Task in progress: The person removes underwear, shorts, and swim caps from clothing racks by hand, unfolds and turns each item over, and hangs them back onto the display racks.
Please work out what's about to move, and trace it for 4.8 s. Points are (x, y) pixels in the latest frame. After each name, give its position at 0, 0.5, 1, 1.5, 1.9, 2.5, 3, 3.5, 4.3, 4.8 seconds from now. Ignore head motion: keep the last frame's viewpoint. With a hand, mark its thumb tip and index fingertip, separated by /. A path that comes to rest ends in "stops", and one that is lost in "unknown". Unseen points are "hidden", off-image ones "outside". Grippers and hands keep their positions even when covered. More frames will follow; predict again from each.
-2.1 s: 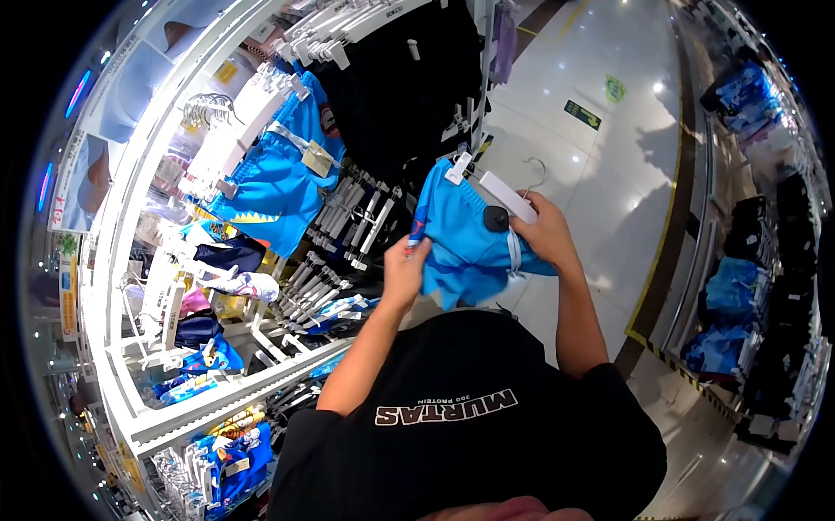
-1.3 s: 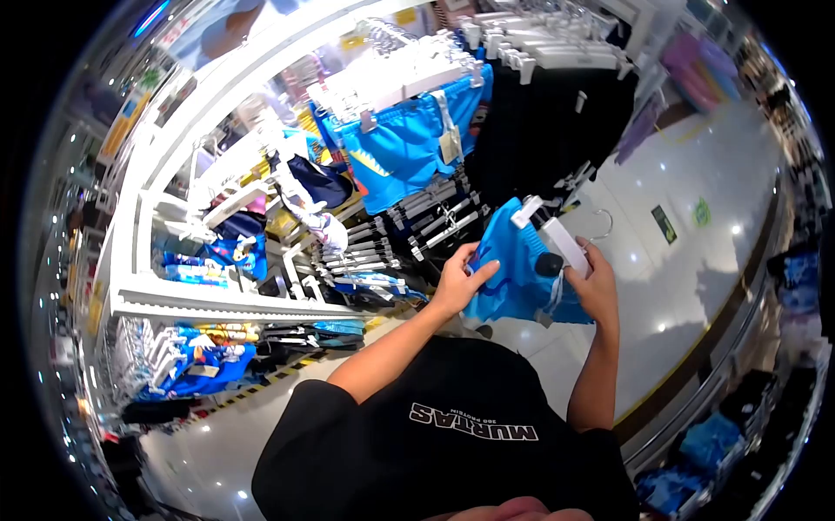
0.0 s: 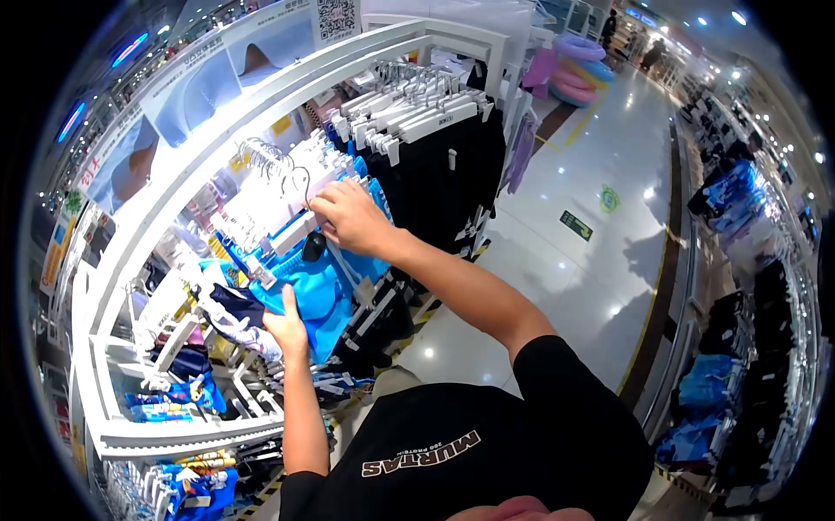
light blue shark swim trunks on hanger: (313, 276) (340, 248) stops
black swim trunks on hanger: (444, 176) (444, 176) (447, 176) (473, 181) (484, 235) (523, 252) (523, 254) (533, 251) (569, 241) (577, 252)
left hand: (287, 287)/(290, 286) (313, 308)/(313, 315) (356, 326)/(356, 325) (366, 327)/(367, 323) (401, 321)/(399, 300) (481, 261)/(482, 266) (497, 234)/(498, 242) (508, 241)/(509, 248) (573, 295)/(563, 293) (530, 261)/(507, 235)
right hand: (326, 227)/(310, 205) (403, 160)/(409, 135) (445, 127)/(449, 105) (511, 128)/(520, 112) (536, 172)/(542, 150) (567, 227)/(578, 223) (562, 226)/(568, 232) (571, 229)/(577, 235) (591, 199)/(606, 189) (606, 213)/(592, 205)

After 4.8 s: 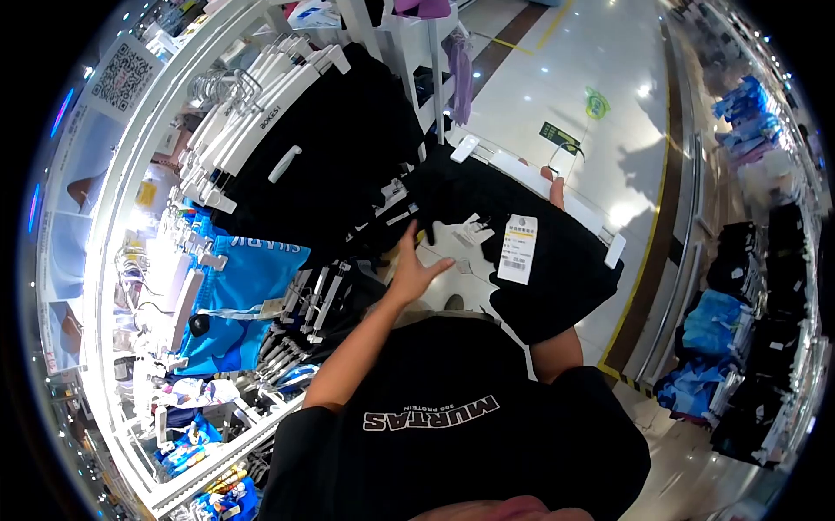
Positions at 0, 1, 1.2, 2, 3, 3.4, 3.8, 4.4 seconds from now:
light blue shark swim trunks on hanger: (235, 300) (235, 300) (235, 300) (235, 300) (235, 300) (226, 327) (275, 393) (306, 424)
black swim trunks on hanger: (522, 234) (495, 247) (460, 256) (307, 196) (318, 176) stops
left hand: (452, 260)/(420, 225) (426, 284)/(425, 292) (415, 285)/(404, 296) (355, 301)/(359, 301) (321, 383)/(326, 381) (306, 415)/(311, 411) (278, 442)/(244, 443) (272, 477)/(271, 466)
right hand: (560, 183)/(537, 170) (478, 158)/(474, 146) (401, 175)/(410, 169) (273, 134)/(257, 117) (192, 323)/(165, 310) (183, 328)/(165, 326) (238, 404)/(221, 401) (283, 438)/(276, 428)

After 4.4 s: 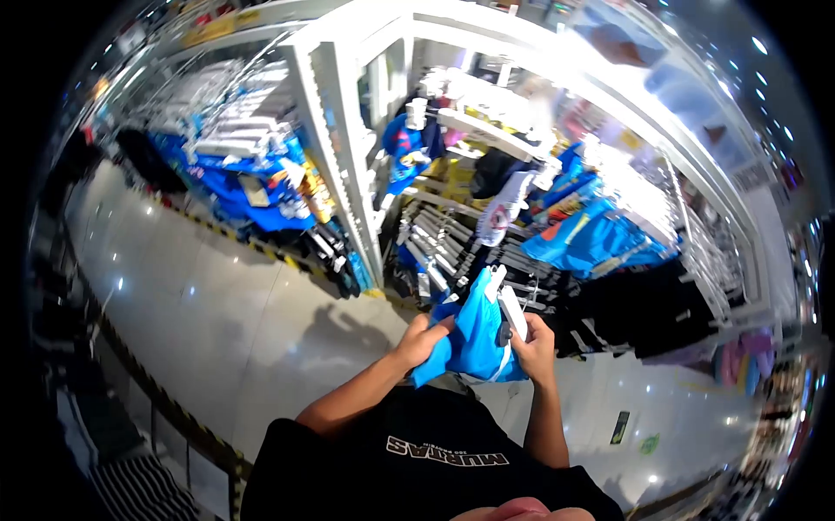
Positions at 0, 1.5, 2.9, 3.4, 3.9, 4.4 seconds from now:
light blue shark swim trunks on hanger: (480, 335) (459, 318) (607, 265) stops
hanger with blue and lilac cartoon swim caps: (470, 150) (470, 150) (470, 150) (470, 150) (471, 165) (471, 209)
left hand: (452, 321)/(463, 316) (440, 329)/(446, 308) (415, 340)/(420, 342) (429, 363)/(422, 380) outside/(464, 518) outside
right hand: (508, 331)/(512, 319) (488, 320)/(491, 309) (592, 256)/(618, 242) (490, 161)/(500, 123) (509, 158)/(515, 134) (514, 208)/(521, 186)

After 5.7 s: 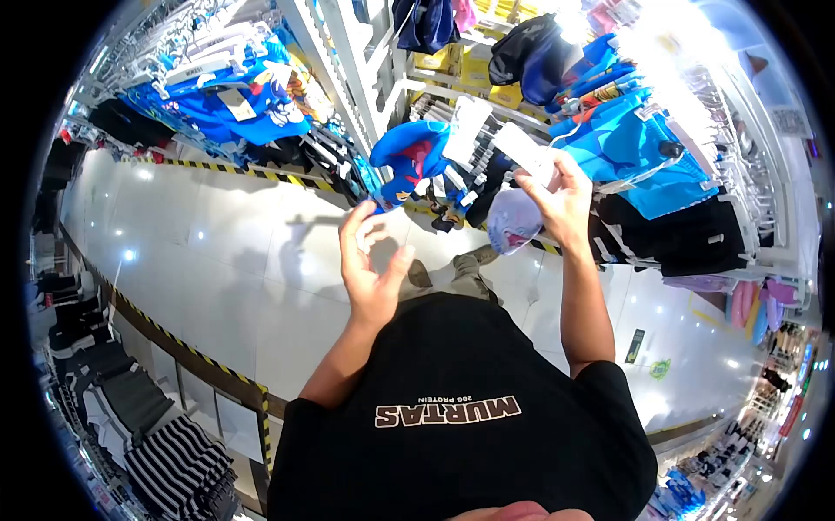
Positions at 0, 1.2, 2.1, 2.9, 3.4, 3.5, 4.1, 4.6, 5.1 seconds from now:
hanger with blue and lilac cartoon swim caps: (470, 163) (506, 187) (478, 167) (466, 42) (453, 43) stops
left hand: (411, 247)/(371, 209) (478, 277)/(475, 246) (401, 257)/(401, 260) (356, 298)/(359, 303) (342, 318)/(345, 321) (334, 316)/(337, 316) (295, 317)/(299, 315) (256, 261)/(261, 262) (206, 167)/(186, 165)
right hand: (517, 178)/(530, 159) (525, 184)/(492, 194) (519, 149)/(533, 135) (525, 30)/(521, 3) (345, 105)/(336, 75) (277, 105)/(265, 74) (202, 87)/(196, 68) (187, 85)/(183, 61) (197, 78)/(194, 57)

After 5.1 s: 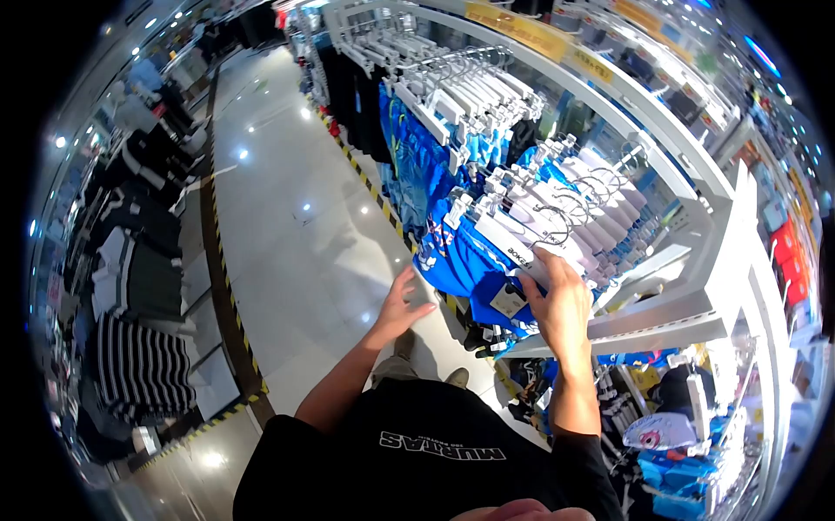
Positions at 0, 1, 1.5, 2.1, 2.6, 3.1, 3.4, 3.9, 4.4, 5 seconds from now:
royal blue astronaut swim trunks on hanger: (480, 260) (457, 305) (456, 286) (420, 252) (457, 328) (452, 342) (459, 325) (462, 253) (446, 236) (337, 203)
left hand: (434, 306)/(409, 268) (401, 279)/(414, 272) (374, 296)/(389, 290) (355, 260)/(364, 260) (394, 286)/(418, 253) (363, 333)/(380, 326) (380, 319)/(391, 322) (381, 290)/(383, 290) (382, 291)/(385, 292) (381, 298)/(385, 298)
right hand: (527, 278)/(541, 251) (482, 338)/(501, 345) (469, 300)/(488, 296) (431, 254)/(445, 260) (457, 314)/(474, 306) (449, 334)/(466, 323) (455, 327)/(470, 316) (506, 275)/(534, 274) (517, 260)/(538, 251) (409, 198)/(421, 167)

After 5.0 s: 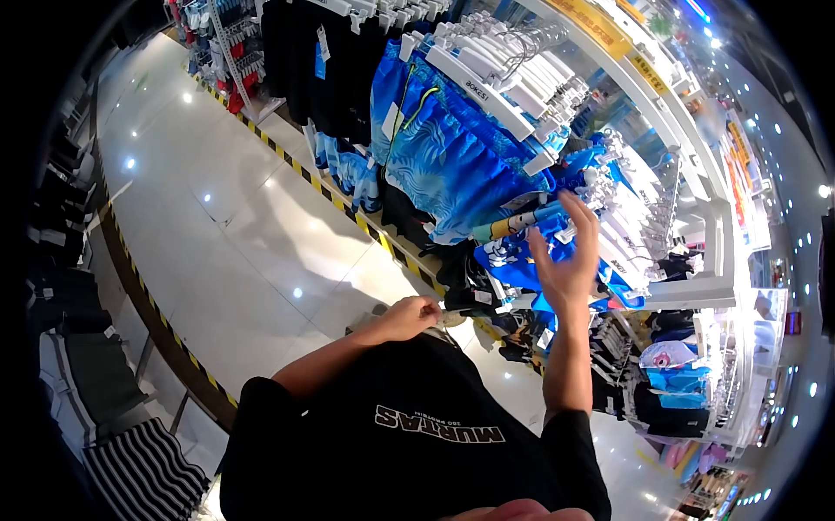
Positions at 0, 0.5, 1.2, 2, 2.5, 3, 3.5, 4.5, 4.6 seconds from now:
blue leaf-print shorts on hanger: (454, 150) (454, 150) (401, 191) (392, 207) (404, 173) (415, 272) (385, 262) (444, 131) (439, 130)
left hand: (438, 318)/(436, 314) (417, 314)/(416, 311) (361, 249)/(355, 243) (295, 240)/(311, 239) (382, 288)/(379, 271) (359, 286)/(349, 257) (344, 252)/(350, 218) (317, 337)/(321, 341) (318, 328)/(321, 332)
right hand: (539, 230)/(567, 199) (486, 128)/(504, 101) (473, 176)/(491, 162) (466, 191)/(483, 178) (482, 188)/(511, 186) (482, 203)/(512, 194) (469, 190)/(489, 172) (486, 120)/(504, 96) (483, 123)/(501, 94)

